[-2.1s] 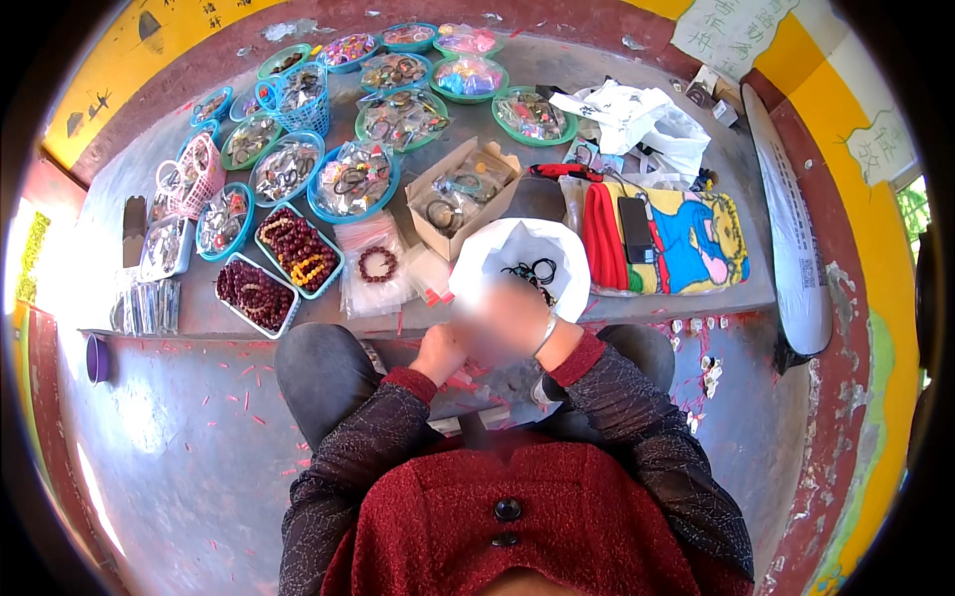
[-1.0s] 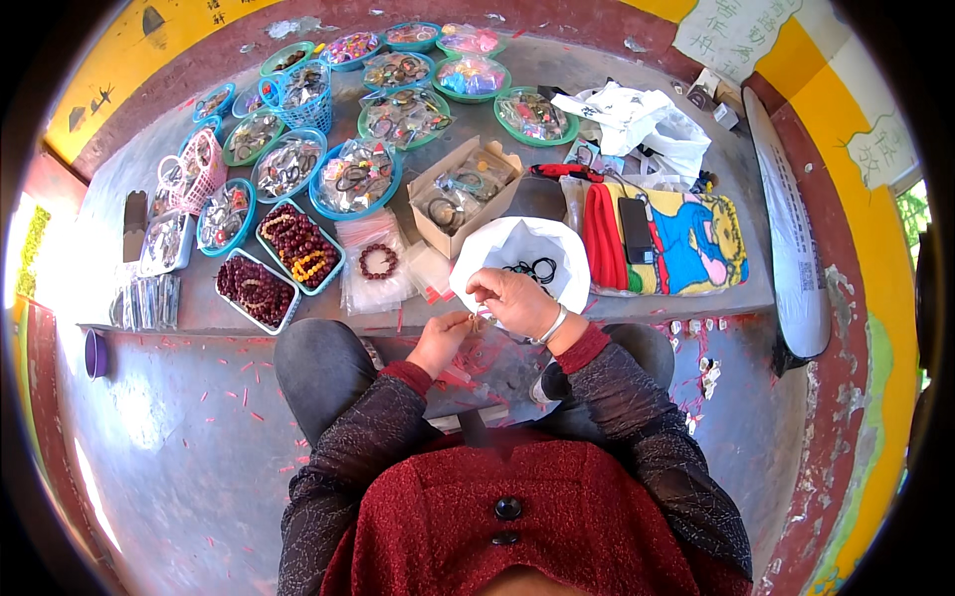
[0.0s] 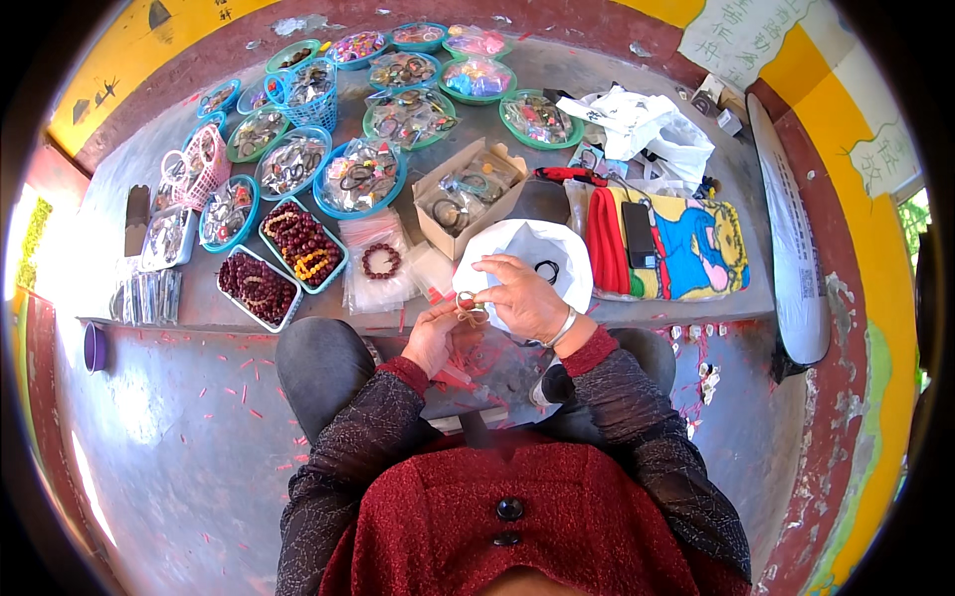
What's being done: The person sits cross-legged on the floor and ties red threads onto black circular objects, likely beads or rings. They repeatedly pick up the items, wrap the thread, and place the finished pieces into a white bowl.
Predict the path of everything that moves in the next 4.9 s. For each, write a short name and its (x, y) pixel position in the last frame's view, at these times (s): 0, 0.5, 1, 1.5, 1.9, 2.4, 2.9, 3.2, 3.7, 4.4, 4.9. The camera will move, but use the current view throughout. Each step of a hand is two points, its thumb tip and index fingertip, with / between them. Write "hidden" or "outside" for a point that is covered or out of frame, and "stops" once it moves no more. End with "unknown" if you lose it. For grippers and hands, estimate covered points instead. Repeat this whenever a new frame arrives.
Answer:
small clear plastic bag with pink strip: (467, 319) (469, 320) (469, 320) (469, 320) (469, 320) (468, 310) (465, 301) (467, 298) (467, 299) (467, 308) (470, 311)
left hand: (461, 311)/(473, 303) (458, 313)/(471, 299) (458, 310)/(471, 298) (456, 306)/(471, 297) (459, 308)/(472, 299) (450, 299)/(468, 290) (453, 303)/(463, 294) (449, 299)/(460, 293) (446, 297)/(455, 288) (458, 304)/(467, 298) (467, 314)/(473, 302)
right hand: (497, 301)/(478, 296) (497, 300)/(480, 298) (490, 309)/(475, 304) (494, 305)/(476, 301) (493, 311)/(478, 310) (484, 302)/(486, 297) (482, 291)/(479, 295) (483, 291)/(478, 295) (482, 288)/(478, 297) (474, 304)/(473, 297) (477, 310)/(480, 308)

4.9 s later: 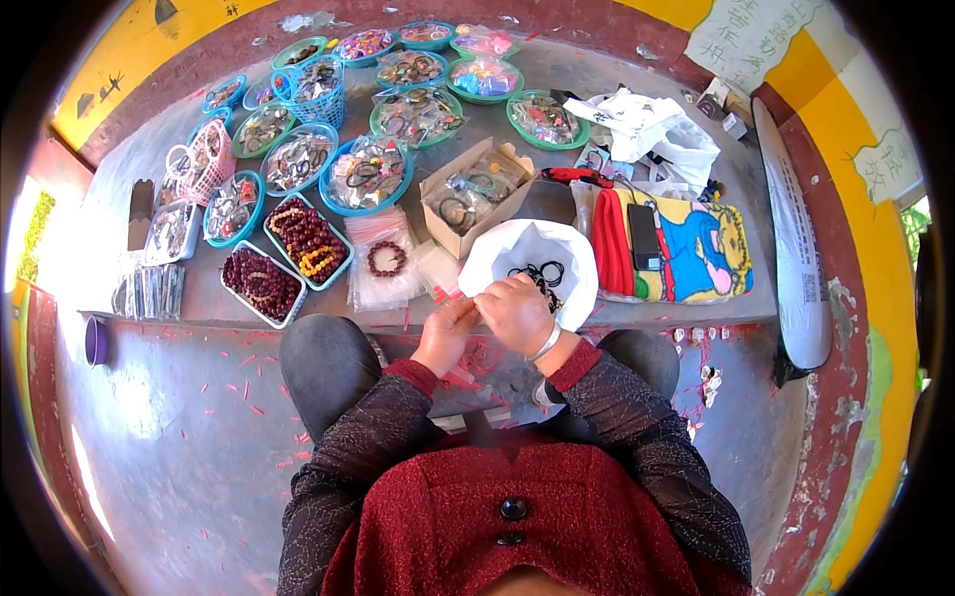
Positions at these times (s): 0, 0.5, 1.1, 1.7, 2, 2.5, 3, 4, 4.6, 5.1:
tan hair tie with white ornament: hidden hidden hidden hidden (488, 312) hidden hidden hidden (464, 317) (472, 324)
left hand: (473, 313)/(479, 301) (473, 323)/(482, 311) (474, 323)/(481, 312) (473, 323)/(482, 311) (471, 315)/(477, 309) (471, 310)/(480, 305) (476, 323)/(483, 315) (459, 299)/(472, 298) stops
right hand: (483, 309)/(486, 307) (484, 315)/(489, 315) (485, 316)/(489, 312) (485, 317)/(488, 313) (486, 309)/(487, 305) (481, 310)/(483, 305) (481, 316)/(484, 313) (509, 281)/(509, 281) (707, 321)/(703, 320) (698, 410)/(700, 416)

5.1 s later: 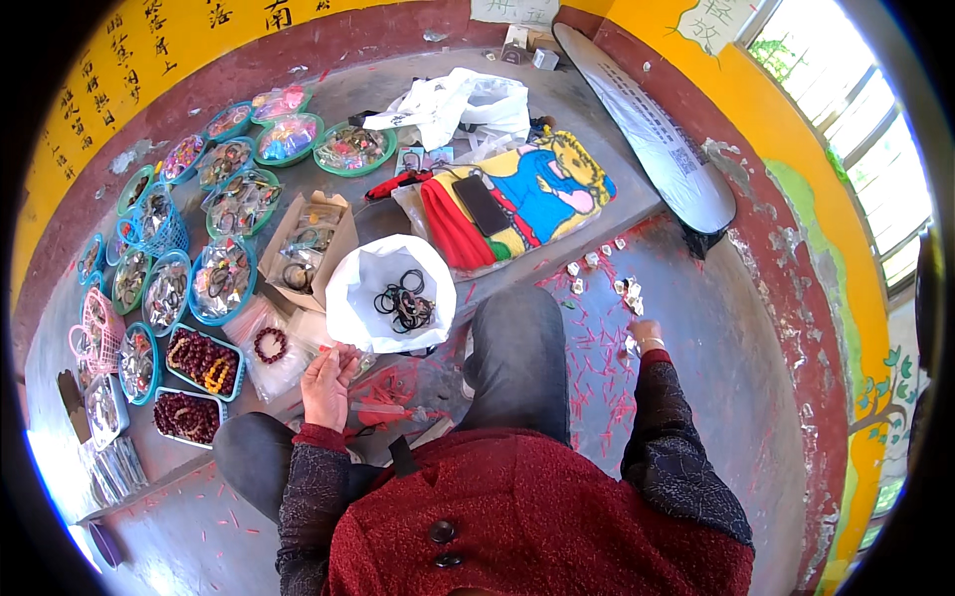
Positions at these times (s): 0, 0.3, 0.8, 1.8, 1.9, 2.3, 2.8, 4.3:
left hand: (330, 356)/(339, 349) (326, 354)/(336, 348) (323, 353)/(335, 344) (342, 354)/(350, 347) (340, 354)/(349, 346) (336, 356)/(344, 343) (338, 354)/(346, 350) (354, 360)/(356, 357)
right hand: (625, 324)/(631, 327) (521, 244)/(519, 244) (363, 344)/(359, 341) (367, 342)/(361, 340) (368, 341)/(359, 338) (370, 342)/(358, 343) (372, 341)/(359, 346) (368, 356)/(370, 344)

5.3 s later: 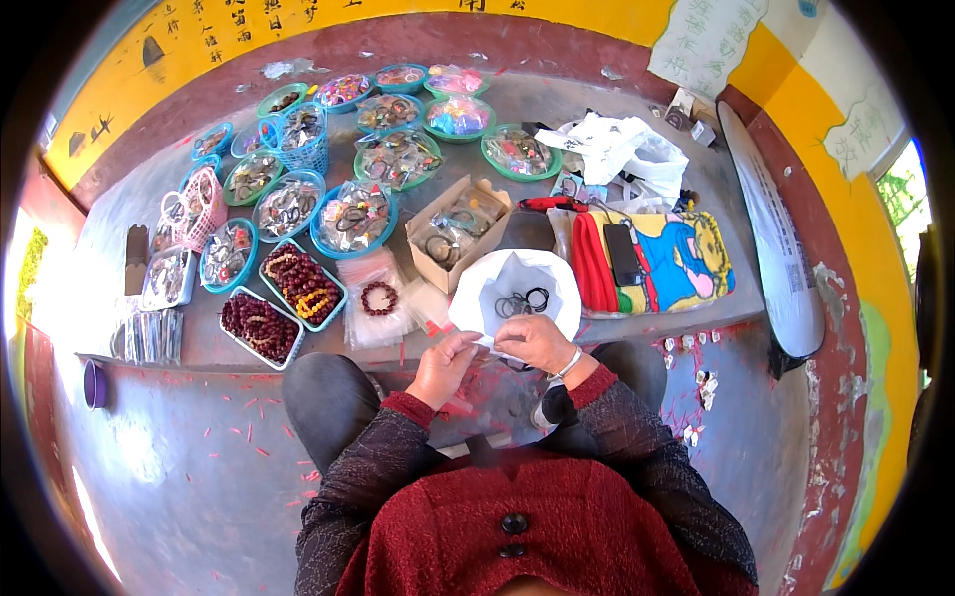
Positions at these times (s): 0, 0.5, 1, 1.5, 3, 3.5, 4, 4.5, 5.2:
small clear plastic bag with pink strip: (489, 347) (482, 256) (445, 248) stops
tan hair tie with white ornament: hidden (481, 257) (446, 251) (446, 251) (446, 251) (446, 251) (446, 251) hidden hidden
small clear plastic bag with pink strip: hidden hidden hidden hidden (410, 315) (400, 318) (386, 310) (445, 293) (477, 333)
left hand: (470, 347)/(477, 338) (471, 352)/(476, 345) (477, 356)/(480, 347) (459, 355)/(464, 358) (414, 309)/(407, 312) (407, 311)/(405, 313) (375, 302)/(376, 305) (432, 303)/(440, 300) (478, 346)/(468, 313)
right hand: (501, 346)/(501, 339) (487, 252)/(484, 251) (503, 240)/(503, 237) (507, 357)/(509, 356) (505, 368)/(513, 365) (505, 368)/(511, 365) (504, 365)/(510, 363) (493, 315)/(495, 293) (499, 347)/(498, 342)

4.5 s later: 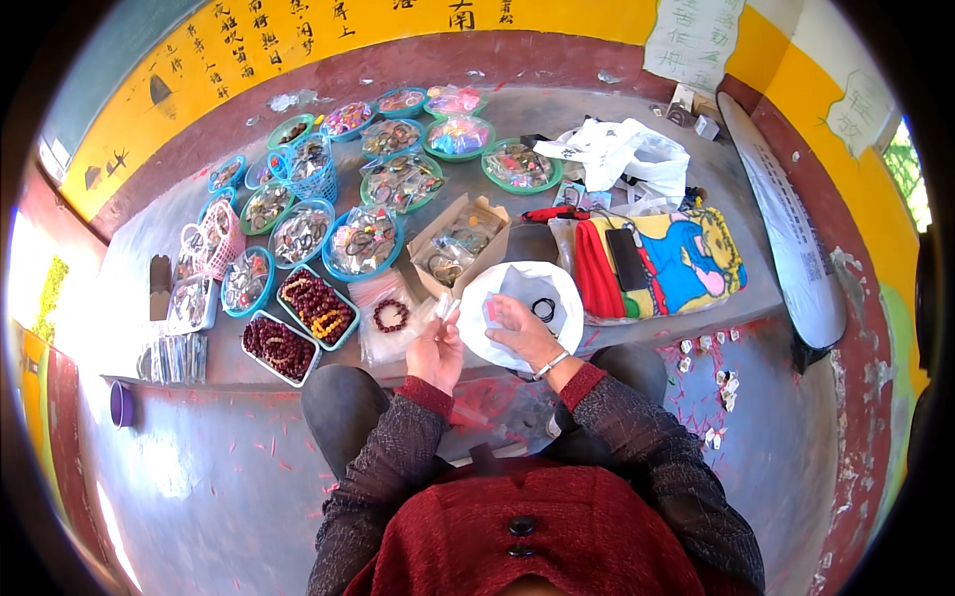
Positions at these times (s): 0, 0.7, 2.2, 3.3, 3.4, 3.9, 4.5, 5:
small clear plastic bag with pink strip: (445, 310) (477, 346) (479, 342) (468, 360) (472, 361) (477, 372) (479, 358) (460, 358)
left hand: (433, 320)/(441, 316) (478, 359)/(469, 328) (474, 349)/(476, 345) (477, 361)/(476, 356) (479, 364)/(476, 359) (476, 360)/(479, 362) (473, 360)/(482, 353) (466, 356)/(473, 359)
right hand: (490, 328)/(492, 307) (498, 359)/(497, 354) (496, 352)/(500, 349) (486, 374)/(477, 360) (488, 375)/(483, 361) (487, 390)/(490, 387) (485, 370)/(483, 359) (479, 385)/(452, 350)

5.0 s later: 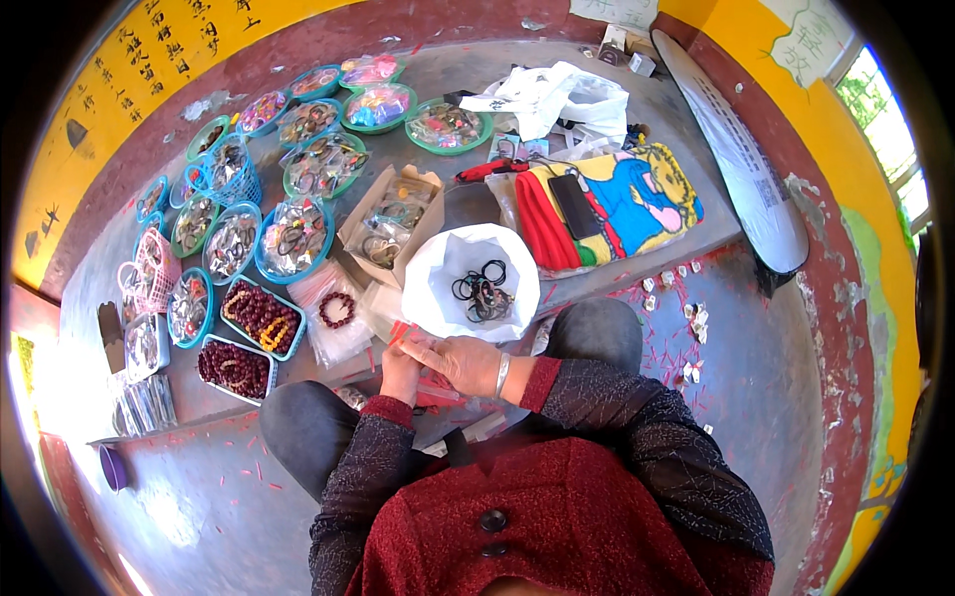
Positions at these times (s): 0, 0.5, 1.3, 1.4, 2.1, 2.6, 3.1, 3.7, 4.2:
small clear plastic bag with pink strip: (415, 343) (399, 321) (403, 320) (406, 320) (426, 324) (432, 329) (434, 325) (421, 316) (419, 309)
black hair tie: hidden hidden (466, 293) (467, 294) (421, 309) (428, 319) (433, 322) (423, 326) (423, 320)
left hand: (421, 339)/(429, 340) (394, 321)/(398, 319) (397, 322)/(400, 321) (398, 321)/(401, 320) (417, 330)/(419, 333) (421, 329)/(426, 335) (421, 326)/(427, 322) (407, 312)/(422, 312) (403, 305)/(415, 303)
right hand: (441, 369)/(404, 339) (471, 265)/(467, 263) (470, 298)/(471, 295) (470, 289)/(471, 288) (434, 300)/(425, 294) (433, 310)/(431, 306) (440, 307)/(442, 309) (431, 294)/(428, 271) (431, 299)/(431, 300)

